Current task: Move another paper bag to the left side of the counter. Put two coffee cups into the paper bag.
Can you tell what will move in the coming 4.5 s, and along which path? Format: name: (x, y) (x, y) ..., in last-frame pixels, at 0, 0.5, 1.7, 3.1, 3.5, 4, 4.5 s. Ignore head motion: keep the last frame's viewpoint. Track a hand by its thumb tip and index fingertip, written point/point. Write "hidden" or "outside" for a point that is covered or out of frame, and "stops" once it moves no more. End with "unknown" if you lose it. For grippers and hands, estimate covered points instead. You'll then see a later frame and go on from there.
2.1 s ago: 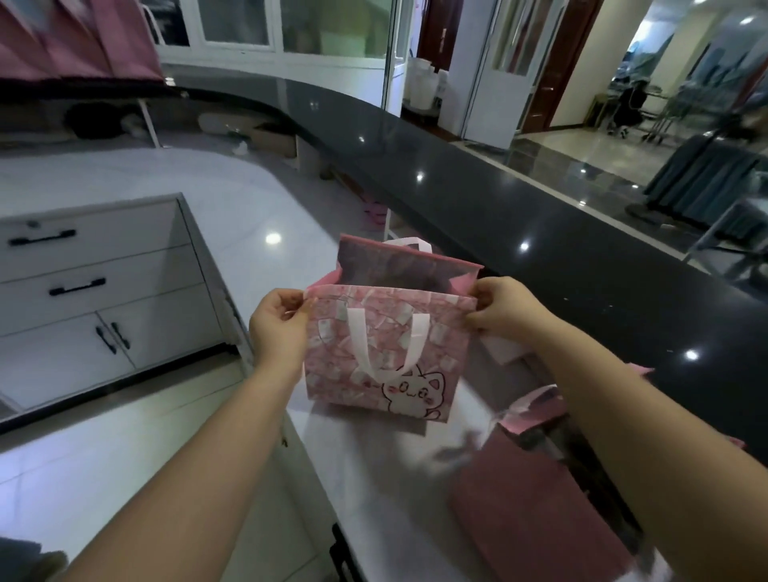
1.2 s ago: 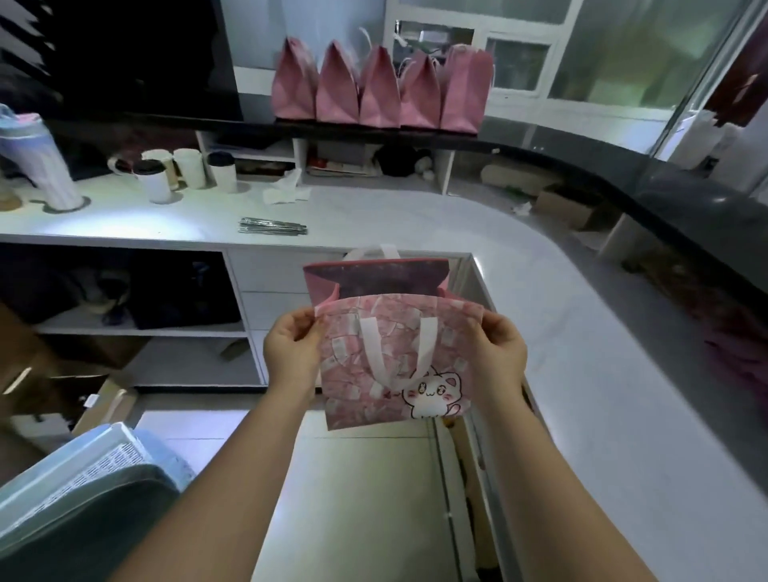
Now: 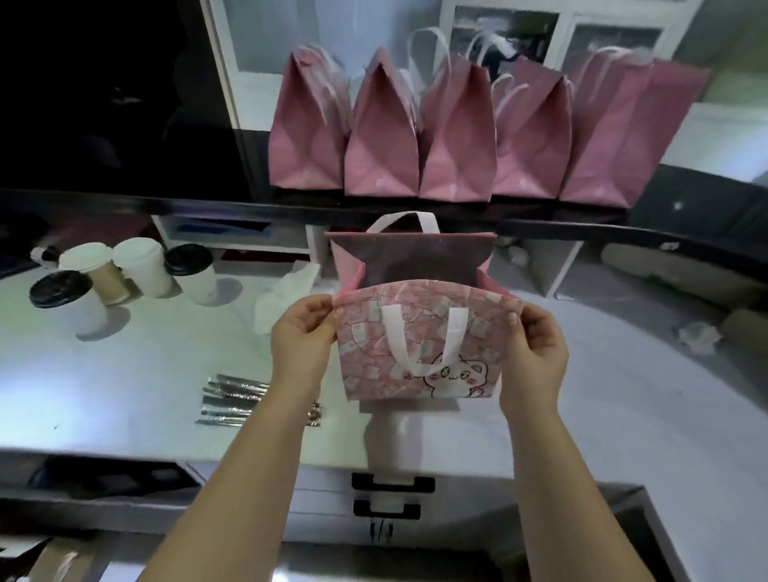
pink patterned bag with a cartoon cat: (420, 324) (426, 341) (426, 341) (429, 363) (436, 341) (437, 335) (429, 330)
white coffee cup with black lid: (193, 274) (193, 274) (185, 269) (415, 276) (400, 305) (385, 319) hidden
left hand: (340, 313)/(337, 303) (350, 256)/(347, 240) (88, 281)/(84, 260) (383, 290)/(393, 236) (372, 330)/(372, 230) (372, 324)/(376, 232) (368, 307)/(371, 239)
right hand: (511, 313)/(507, 309) (469, 244)/(474, 228) (167, 279)/(173, 241) (407, 280)/(402, 234) (395, 309)/(390, 268) (372, 322)/(377, 284) (358, 313)/(367, 283)

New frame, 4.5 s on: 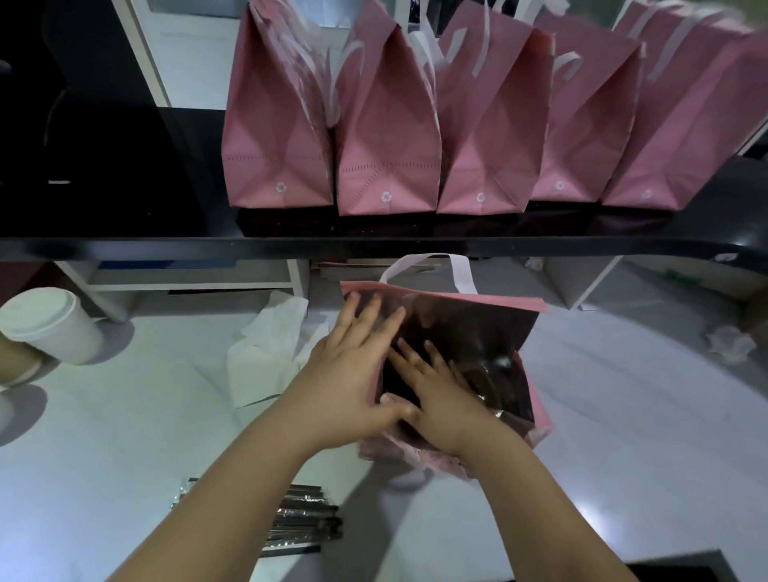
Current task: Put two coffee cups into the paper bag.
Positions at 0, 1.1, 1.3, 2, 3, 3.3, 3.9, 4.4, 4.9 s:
pink patterned bag with a cartoon cat: (462, 384) (351, 382) (351, 382) (351, 382) (441, 396) (450, 397) (461, 393) (463, 394) (466, 398)
white coffee cup with black lid: hidden outside outside outside (482, 318) (483, 336) (485, 344) (474, 379) (465, 392)
left hand: (411, 407)/(403, 303) outside outside outside (436, 345)/(445, 326) (451, 403)/(451, 275) (464, 450)/(472, 292) (460, 432)/(453, 282) (464, 408)/(449, 280)
right hand: (384, 393)/(386, 342) outside outside outside (472, 345)/(480, 275) (471, 362)/(475, 295) (485, 379)/(486, 307) (473, 413)/(473, 338) (448, 401)/(458, 345)

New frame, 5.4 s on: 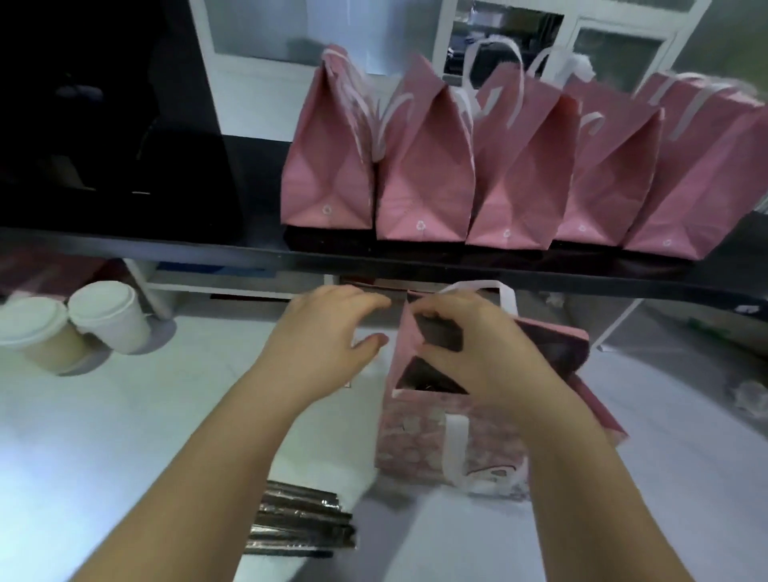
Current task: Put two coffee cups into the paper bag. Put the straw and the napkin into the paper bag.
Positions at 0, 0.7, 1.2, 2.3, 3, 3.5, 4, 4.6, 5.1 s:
pink patterned bag with a cartoon cat: (468, 420) (468, 420) (468, 420) (468, 420) (472, 414) (493, 405) stops
pair of wrapped black straws: hidden hidden (263, 455) (314, 261) hidden hidden hidden hidden hidden
left hand: (385, 333)/(390, 295) (191, 511)/(200, 478) (189, 499)/(196, 470) (245, 321)/(252, 288) (452, 378)/(447, 292) (314, 303)/(317, 269) (218, 388)/(224, 363) (226, 382)/(237, 362) (244, 387)/(258, 368)
right hand: (418, 349)/(406, 306) (275, 484)/(281, 475) (290, 455)/(289, 459) (327, 290)/(322, 299) (492, 359)/(484, 338) (374, 316)/(364, 300) (288, 389)/(285, 375) (297, 372)/(293, 373) (304, 392)/(313, 399)

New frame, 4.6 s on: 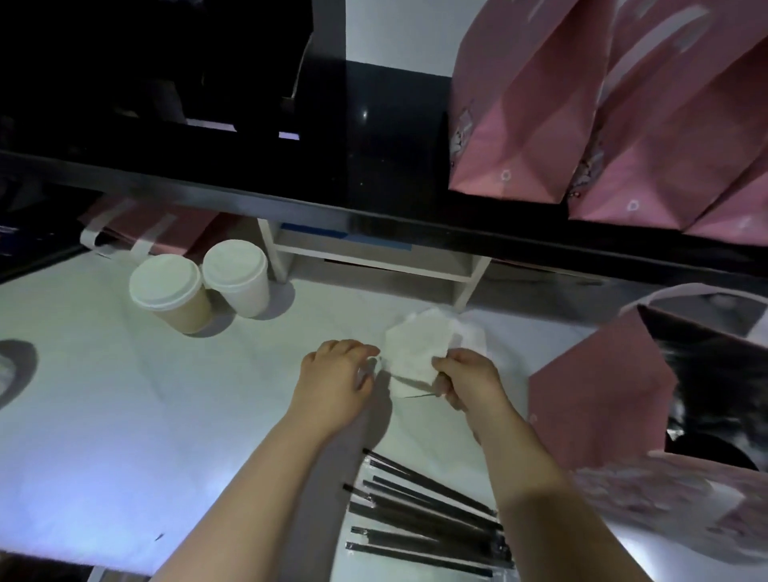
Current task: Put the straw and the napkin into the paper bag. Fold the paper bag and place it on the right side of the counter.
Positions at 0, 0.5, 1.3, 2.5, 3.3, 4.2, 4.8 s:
pink patterned bag with a cartoon cat: (660, 426) (660, 426) (660, 426) (651, 436) (603, 453) stops
white paper napkin: (415, 348) (423, 372) (726, 280) outside hidden hidden hidden
left hand: (371, 372)/(378, 348) (387, 377)/(397, 355) (568, 292)/(578, 246) outside (654, 450)/(658, 440) (621, 413)/(626, 385) (689, 438)/(670, 426)
right hand: (438, 364)/(435, 365) (435, 381)/(449, 393) (763, 285)/outside outside outside outside outside

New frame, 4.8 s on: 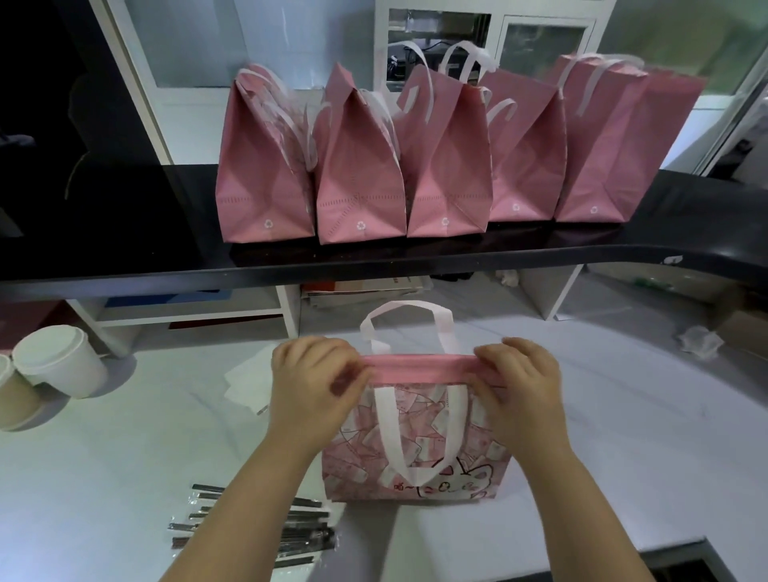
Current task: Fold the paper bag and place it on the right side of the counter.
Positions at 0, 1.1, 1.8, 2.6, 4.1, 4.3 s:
pink patterned bag with a cartoon cat: (415, 426) (413, 435) (418, 382) (411, 374) (445, 372) (446, 371)
left hand: (374, 371)/(363, 366) (338, 373)/(351, 370) (361, 326)/(359, 290) (389, 433)/(378, 393) (369, 385)/(364, 360) (379, 376)/(379, 355)
right hand: (471, 375)/(480, 358) (500, 387)/(486, 383) (513, 359)/(502, 356) (427, 448)/(440, 397) (485, 427)/(495, 418) (493, 430)/(495, 422)

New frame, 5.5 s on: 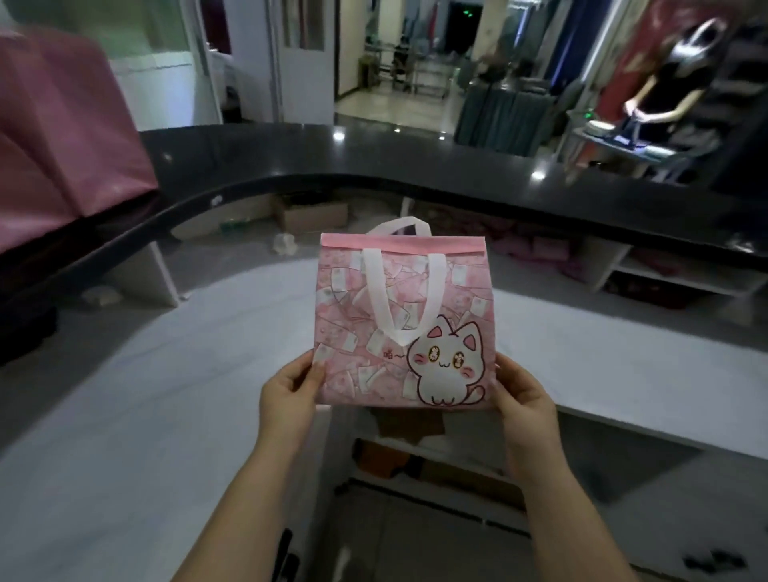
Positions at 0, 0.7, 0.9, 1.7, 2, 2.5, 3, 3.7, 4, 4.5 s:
pink patterned bag with a cartoon cat: (404, 320) outside outside outside outside outside outside outside outside outside
left hand: (321, 360)/(320, 346) outside outside outside outside outside outside outside outside outside
right hand: (486, 377)/(484, 358) outside outside outside outside outside outside outside outside outside

